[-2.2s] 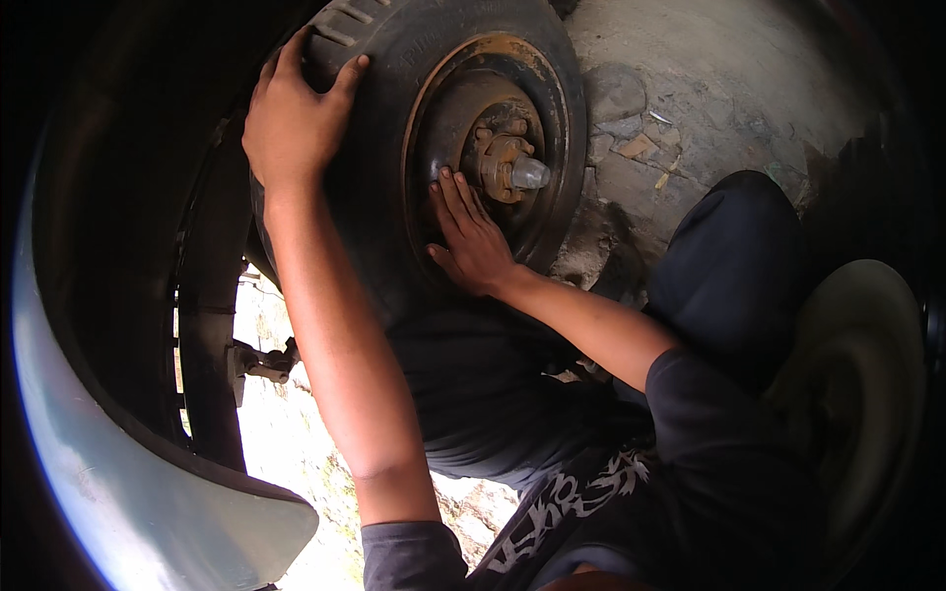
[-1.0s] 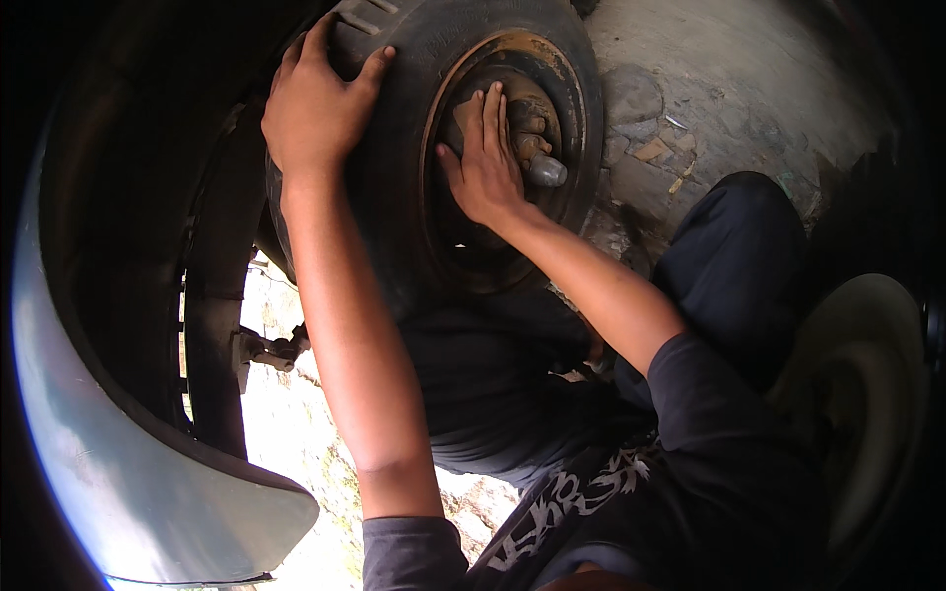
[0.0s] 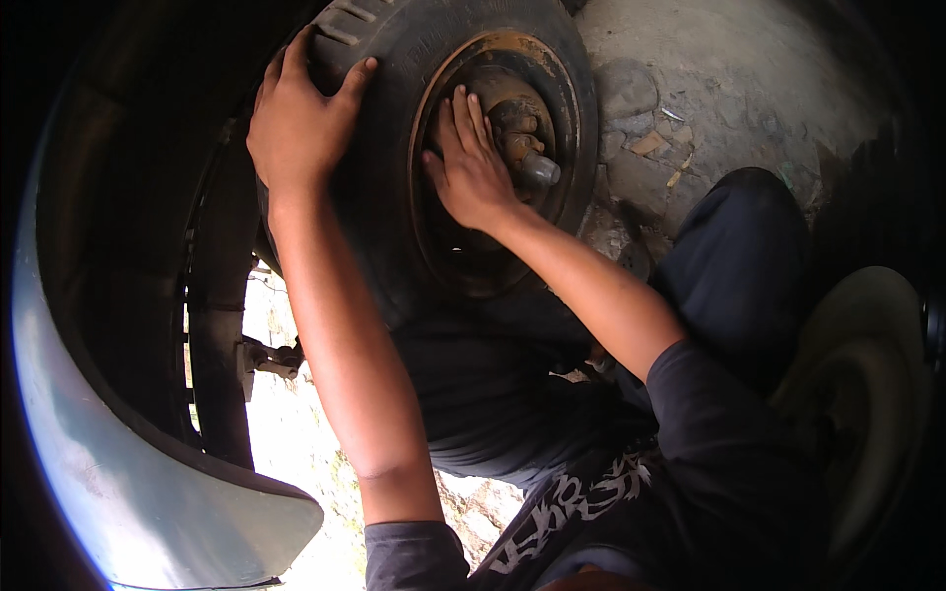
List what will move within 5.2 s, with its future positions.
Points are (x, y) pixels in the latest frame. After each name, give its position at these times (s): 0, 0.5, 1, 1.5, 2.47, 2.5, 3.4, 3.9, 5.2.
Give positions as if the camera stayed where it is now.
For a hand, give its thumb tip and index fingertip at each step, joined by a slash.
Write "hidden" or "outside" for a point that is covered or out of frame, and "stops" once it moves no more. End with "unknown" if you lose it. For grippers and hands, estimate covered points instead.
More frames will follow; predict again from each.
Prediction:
left hand: (372, 60)/(305, 27) (371, 61)/(306, 28) (368, 52)/(309, 25) (444, 68)/(452, 34) (425, 68)/(426, 51) (426, 68)/(427, 52) (433, 69)/(434, 56) (433, 65)/(436, 55) (439, 89)/(436, 67)
right hand: (430, 152)/(454, 101) (470, 133)/(455, 104) (466, 117)/(459, 105) (445, 73)/(437, 62) (439, 66)/(442, 55) stops

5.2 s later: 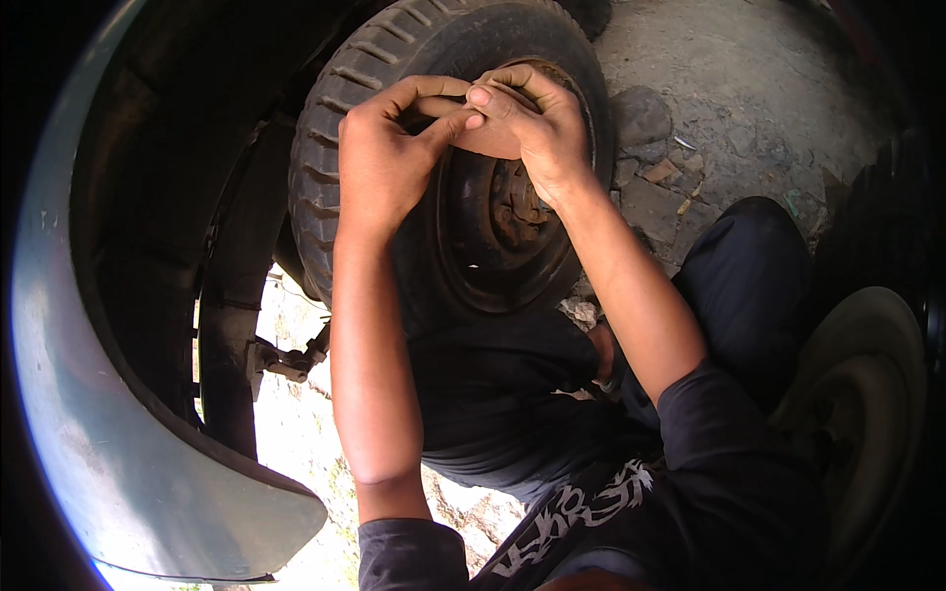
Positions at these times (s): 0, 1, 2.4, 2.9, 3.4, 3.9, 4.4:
reddish-brown piece of sandpaper: (489, 136) (490, 136) (490, 127) (519, 94) (490, 128) (496, 113) (502, 103)
left hand: (468, 115)/(466, 93) (486, 131)/(485, 104) (481, 118)/(470, 78) (439, 87)/(434, 59) (347, 86)/(342, 74) (370, 85)/(328, 74) (389, 81)/(338, 62)
right hand: (471, 92)/(475, 84) (475, 97)/(477, 84) (479, 92)/(466, 77) (516, 98)/(518, 88) (497, 128)/(496, 123) (496, 116)/(495, 113) (499, 104)/(497, 98)

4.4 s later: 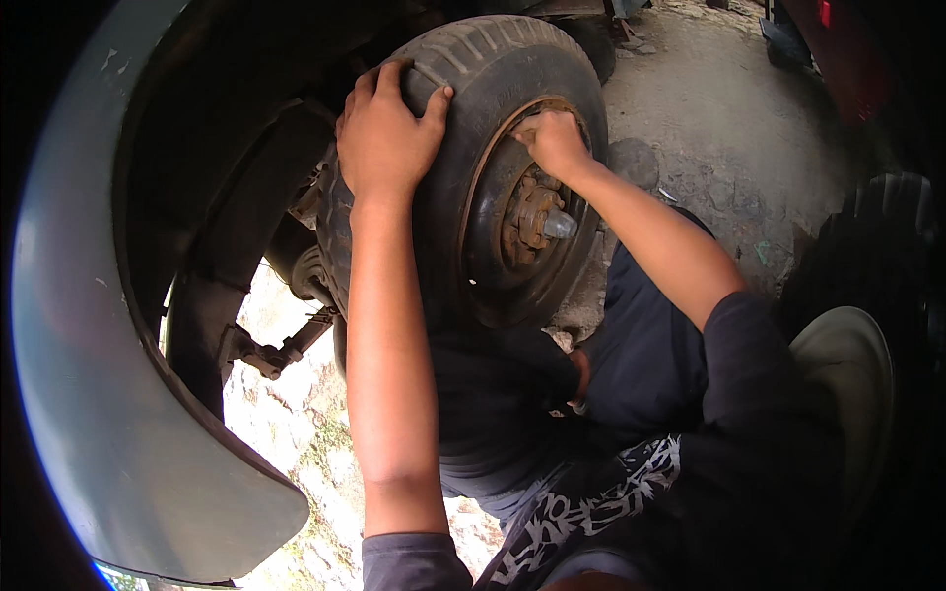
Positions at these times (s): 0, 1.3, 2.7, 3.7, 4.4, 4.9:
left hand: (439, 90)/(394, 61) (428, 105)/(390, 70) (427, 119)/(389, 73) unknown

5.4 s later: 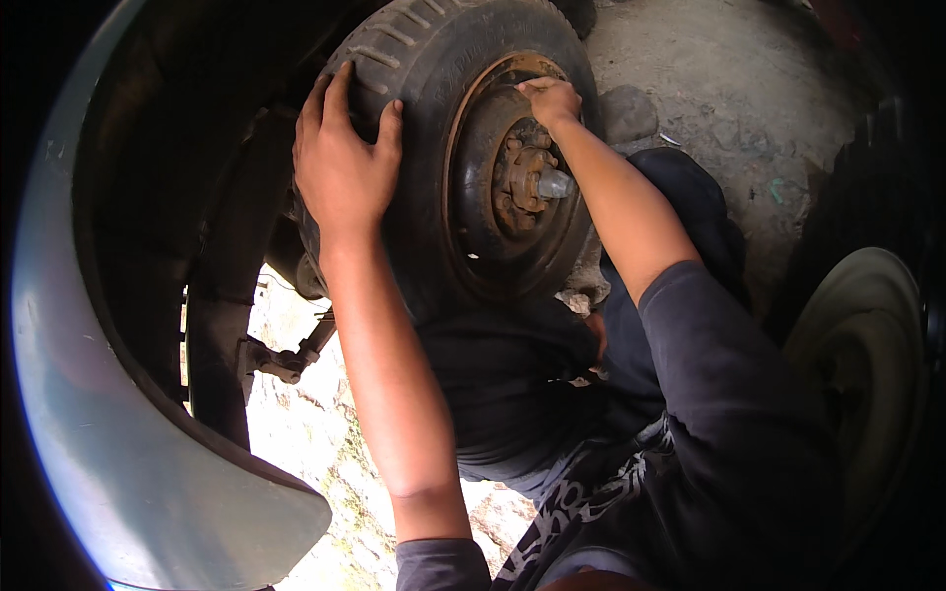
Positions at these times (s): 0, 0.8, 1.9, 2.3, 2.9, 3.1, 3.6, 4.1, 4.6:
reddish-brown piece of sandpaper: hidden hidden hidden hidden (508, 80) (495, 102) (490, 94) (483, 108) (511, 77)
right hand: (517, 84)/(521, 88) (524, 83)/(529, 88) (486, 96)/(489, 88) (488, 95)/(499, 91) (501, 85)/(514, 87) (489, 96)/(500, 96) (494, 89)/(505, 89) (477, 105)/(490, 104) (512, 76)/(523, 74)

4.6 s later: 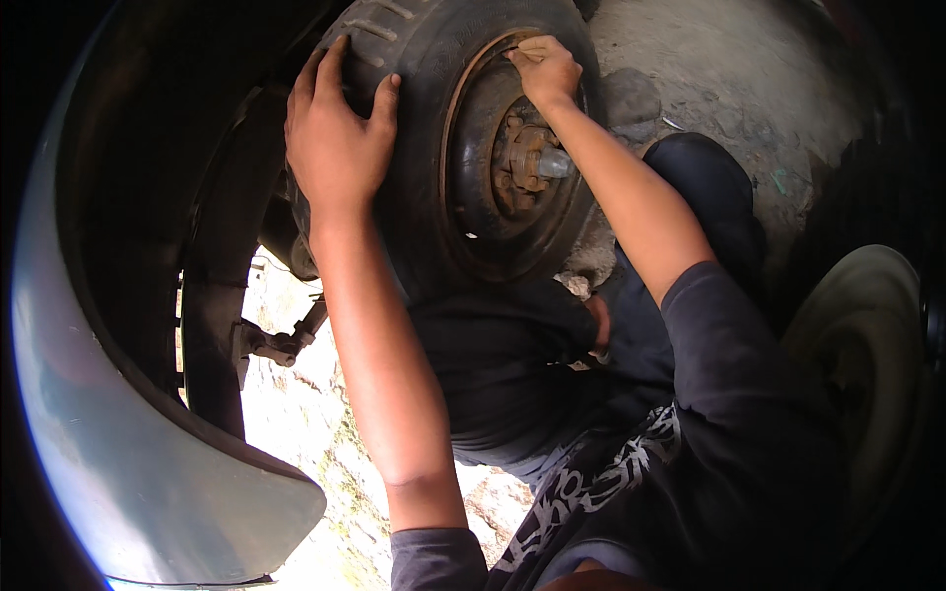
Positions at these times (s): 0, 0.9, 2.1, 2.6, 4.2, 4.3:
right hand: (512, 54)/(524, 52) (504, 66)/(511, 63) (474, 175)/(469, 174) (460, 166)/(457, 160) (468, 163)/(465, 159) (468, 178)/(464, 174)

